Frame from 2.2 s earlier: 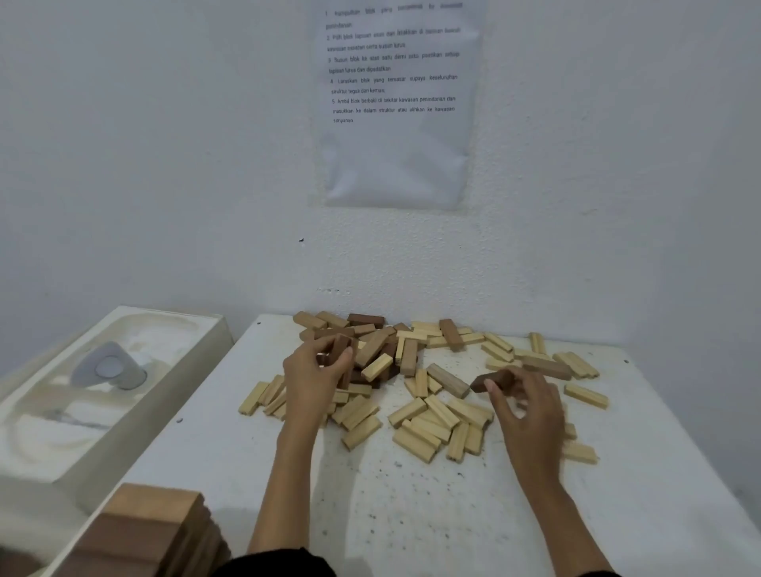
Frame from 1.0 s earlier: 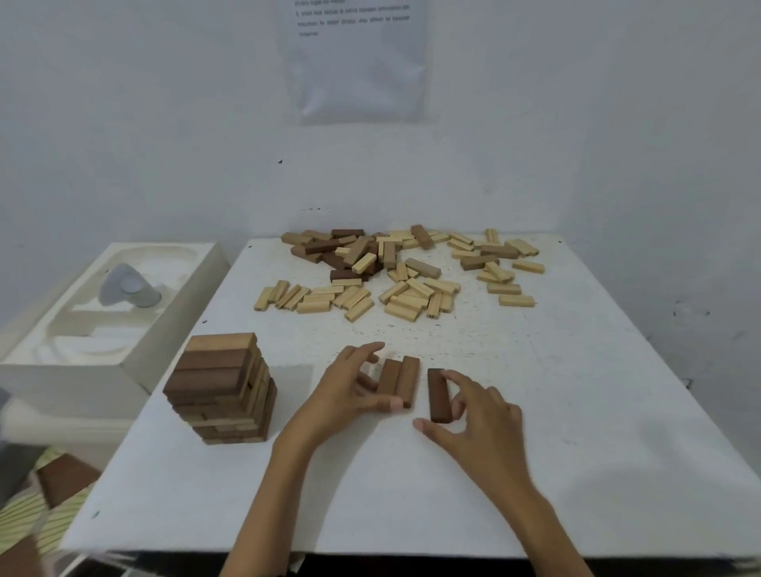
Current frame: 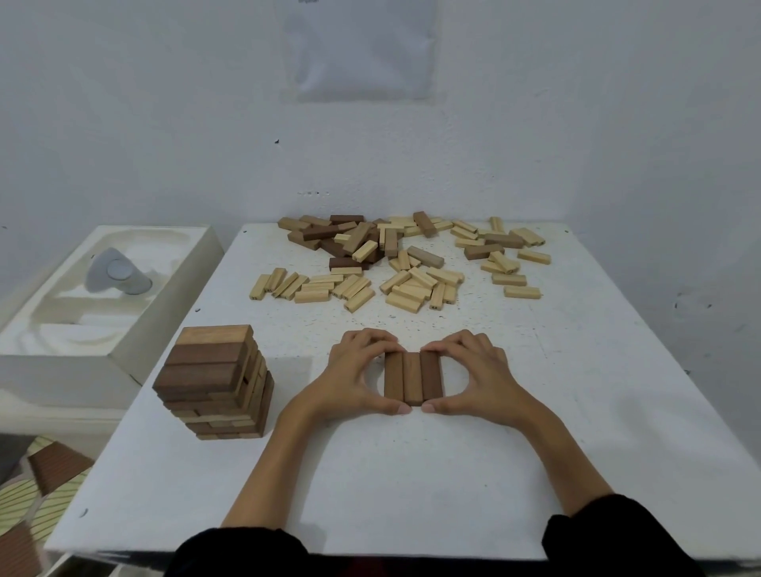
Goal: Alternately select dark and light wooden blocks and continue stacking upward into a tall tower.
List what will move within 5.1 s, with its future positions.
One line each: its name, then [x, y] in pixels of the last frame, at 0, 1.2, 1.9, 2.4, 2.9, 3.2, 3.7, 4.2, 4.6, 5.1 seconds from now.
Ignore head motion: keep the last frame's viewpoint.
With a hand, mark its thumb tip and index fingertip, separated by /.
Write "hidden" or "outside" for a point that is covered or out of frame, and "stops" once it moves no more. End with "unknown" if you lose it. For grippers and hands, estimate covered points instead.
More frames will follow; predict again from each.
medium brown wooden block: [394, 376] [391, 377] [394, 366] [293, 271] [175, 335] [163, 352] [173, 350] stops
light brown wooden block: [413, 377] [410, 379] [414, 367] [326, 271] [204, 333] [190, 349] [198, 348] stops
dark brown wooden block: [432, 375] [429, 378] [435, 367] [357, 271] [233, 330] [218, 345] [225, 344] stops
left hand: [411, 409]/[409, 350] [412, 411]/[407, 348] [415, 400]/[413, 340] [320, 313]/[327, 235] [189, 376]/[213, 304] [177, 388]/[202, 319] [183, 386]/[209, 317] [177, 389]/[207, 307] [184, 386]/[206, 318] [179, 349]/[204, 291]
right hand: [420, 407]/[417, 346] [421, 411]/[414, 343] [421, 400]/[419, 338] [333, 315]/[334, 233] [197, 376]/[219, 300] [175, 392]/[209, 312] [188, 384]/[216, 311] [210, 391]/[234, 310] [224, 378]/[238, 310] [229, 370]/[236, 302]

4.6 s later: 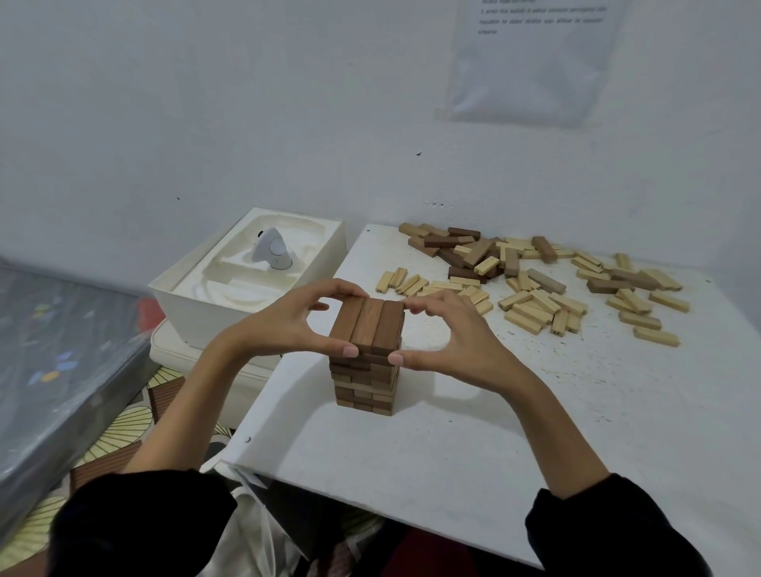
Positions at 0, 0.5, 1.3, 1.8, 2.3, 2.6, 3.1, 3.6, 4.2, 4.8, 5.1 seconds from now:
dark brown wooden block: [477, 272] [477, 272] [477, 272] [463, 274] [447, 262] [441, 256] [440, 251] [443, 248] [504, 248] [533, 389] [543, 398]
light brown wooden block: hidden hidden hidden hidden hidden hidden hidden hidden [558, 307] [558, 406] [558, 406]
dark brown wooden block: hidden hidden hidden [493, 257] [493, 257] [488, 273] [511, 258] [493, 251] [561, 274] [570, 363] [581, 402]
left hand: [363, 352]/[370, 299] [378, 318]/[382, 275] [528, 300]/[522, 286] [467, 274]/[458, 260] [430, 251]/[432, 248] [425, 244]/[426, 245] [417, 243]/[424, 241] [427, 243]/[431, 241] [500, 247]/[497, 241] [531, 416]/[520, 398] [538, 442]/[533, 394]
right hand: [386, 353]/[396, 298] [410, 346]/[408, 289] [562, 343]/[571, 317] [582, 268]/[574, 258] [492, 259]/[487, 243] [490, 278]/[490, 259] [508, 268]/[519, 250] [490, 259]/[501, 245] [548, 280]/[561, 289] [560, 361]/[585, 383] [566, 401]/[602, 422]

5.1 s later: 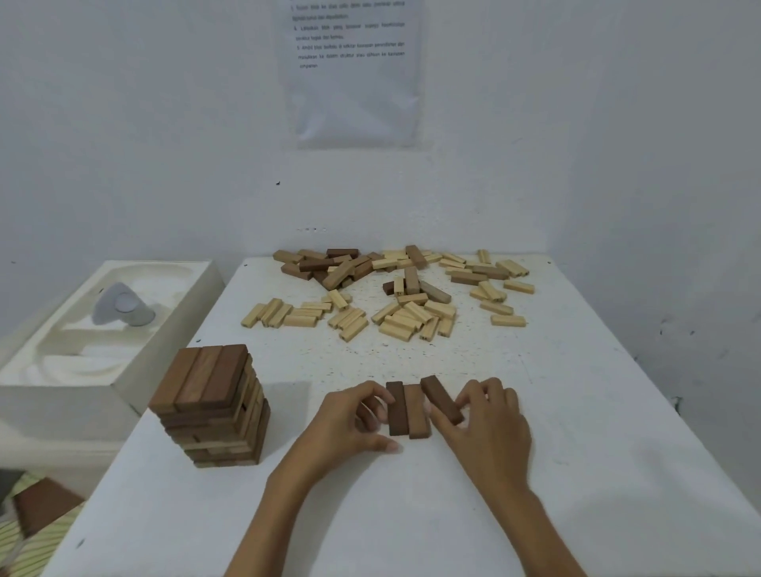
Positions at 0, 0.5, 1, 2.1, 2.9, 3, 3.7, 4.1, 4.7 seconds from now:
dark brown wooden block: [397, 408] [394, 406] [401, 393] [395, 384] [399, 384] [399, 385] [401, 384] [401, 384] [402, 392]
light brown wooden block: [417, 410] [413, 411] [413, 407] [398, 400] [404, 399] [404, 400] [404, 400] [404, 400] [403, 407]
dark brown wooden block: [441, 400] [430, 408] [431, 407] [407, 417] [405, 418] [405, 418] [405, 418] [405, 418] [403, 426]
left hand: [403, 451]/[395, 404] [408, 436]/[402, 368] [448, 430]/[401, 359] [407, 453]/[370, 367] [396, 430]/[394, 371] [396, 431]/[394, 371] [403, 446]/[375, 365] [407, 448]/[372, 358] [398, 439]/[392, 382]
right hand: [428, 403]/[461, 414] [436, 425]/[444, 423] [474, 408]/[459, 405] [423, 446]/[437, 370] [418, 432]/[416, 374] [418, 435]/[417, 379] [431, 448]/[437, 373] [425, 434]/[437, 360] [411, 442]/[410, 384]

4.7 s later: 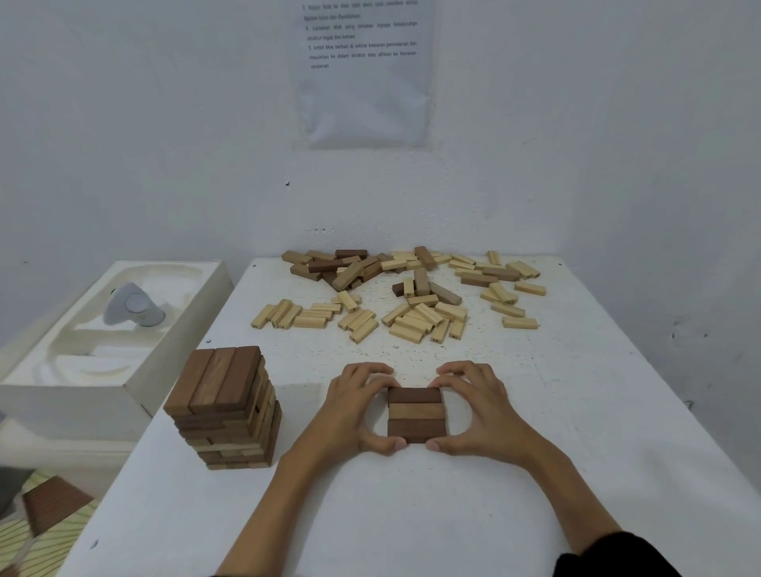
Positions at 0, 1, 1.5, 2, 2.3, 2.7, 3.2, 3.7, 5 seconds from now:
dark brown wooden block: [415, 395] [345, 304] [209, 344] stops
light brown wooden block: [416, 410] [346, 322] [209, 362] stops
dark brown wooden block: [416, 429] [347, 347] [204, 383] stops
left hand: [411, 443]/[403, 385] [328, 365]/[332, 290] [180, 403]/[202, 324] [181, 402]/[209, 334] [117, 341]/[176, 302] [110, 336]/[199, 321] [103, 335]/[186, 316] [139, 357]/[231, 356] [162, 381]/[231, 378]
right hand: [425, 446]/[423, 387] [352, 377]/[360, 295] [204, 410]/[232, 329] [206, 409]/[237, 328] [190, 418]/[269, 308] [162, 452]/[249, 348] [216, 385]/[271, 331] [280, 353]/[224, 371] [292, 368]/[275, 360]

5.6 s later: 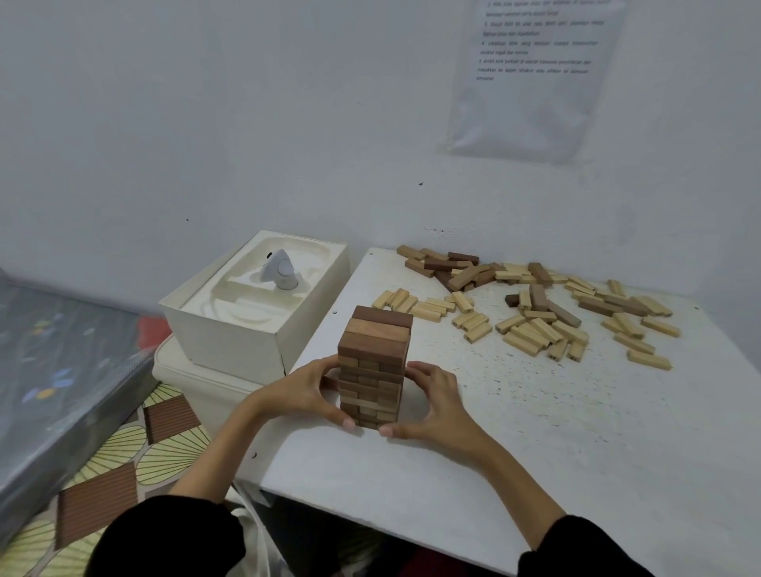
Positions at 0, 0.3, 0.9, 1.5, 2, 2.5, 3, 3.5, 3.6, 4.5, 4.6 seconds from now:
left hand: [355, 426]/[380, 373] [357, 424]/[371, 373] [372, 424]/[379, 374] [366, 420]/[377, 377] [363, 400]/[361, 342] [365, 398]/[364, 341] [364, 394]/[365, 341] [344, 336]/[354, 314] [310, 315]/[347, 317] [323, 336]/[381, 349] [317, 331]/[370, 339]
right hand: [378, 429]/[396, 362] [381, 427]/[394, 364] [377, 425]/[389, 365] [373, 423]/[390, 365] [378, 408]/[394, 351] [380, 399]/[394, 346] [378, 399]/[398, 335] [401, 360]/[416, 311] [426, 336]/[429, 317] [414, 364]/[367, 361] [420, 359]/[373, 355]

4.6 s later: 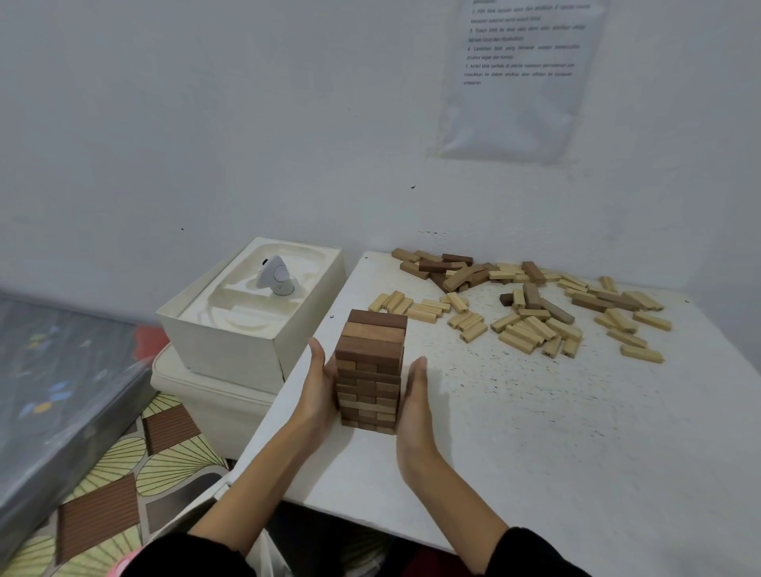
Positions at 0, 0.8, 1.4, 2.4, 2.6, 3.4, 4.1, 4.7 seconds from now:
dark brown wooden block: [507, 299] [507, 299] [507, 299] [507, 299] [510, 297] [518, 260] [489, 265] [502, 265]
medium brown wooden block: hidden hidden hidden hidden hidden [505, 257] [498, 265] [493, 271]
left hand: [314, 335]/[367, 342] [328, 315]/[373, 328] [336, 251]/[363, 250] [488, 269]/[488, 263] [463, 260]/[465, 252] [435, 268]/[435, 260] [437, 265]/[433, 257] [439, 261]/[432, 256]
right hand: [416, 360]/[370, 357] [414, 320]/[370, 326] [492, 301]/[473, 289] [532, 301]/[536, 280] [505, 286]/[503, 271] [524, 244]/[522, 240] [494, 266]/[483, 265] [488, 269]/[489, 262]

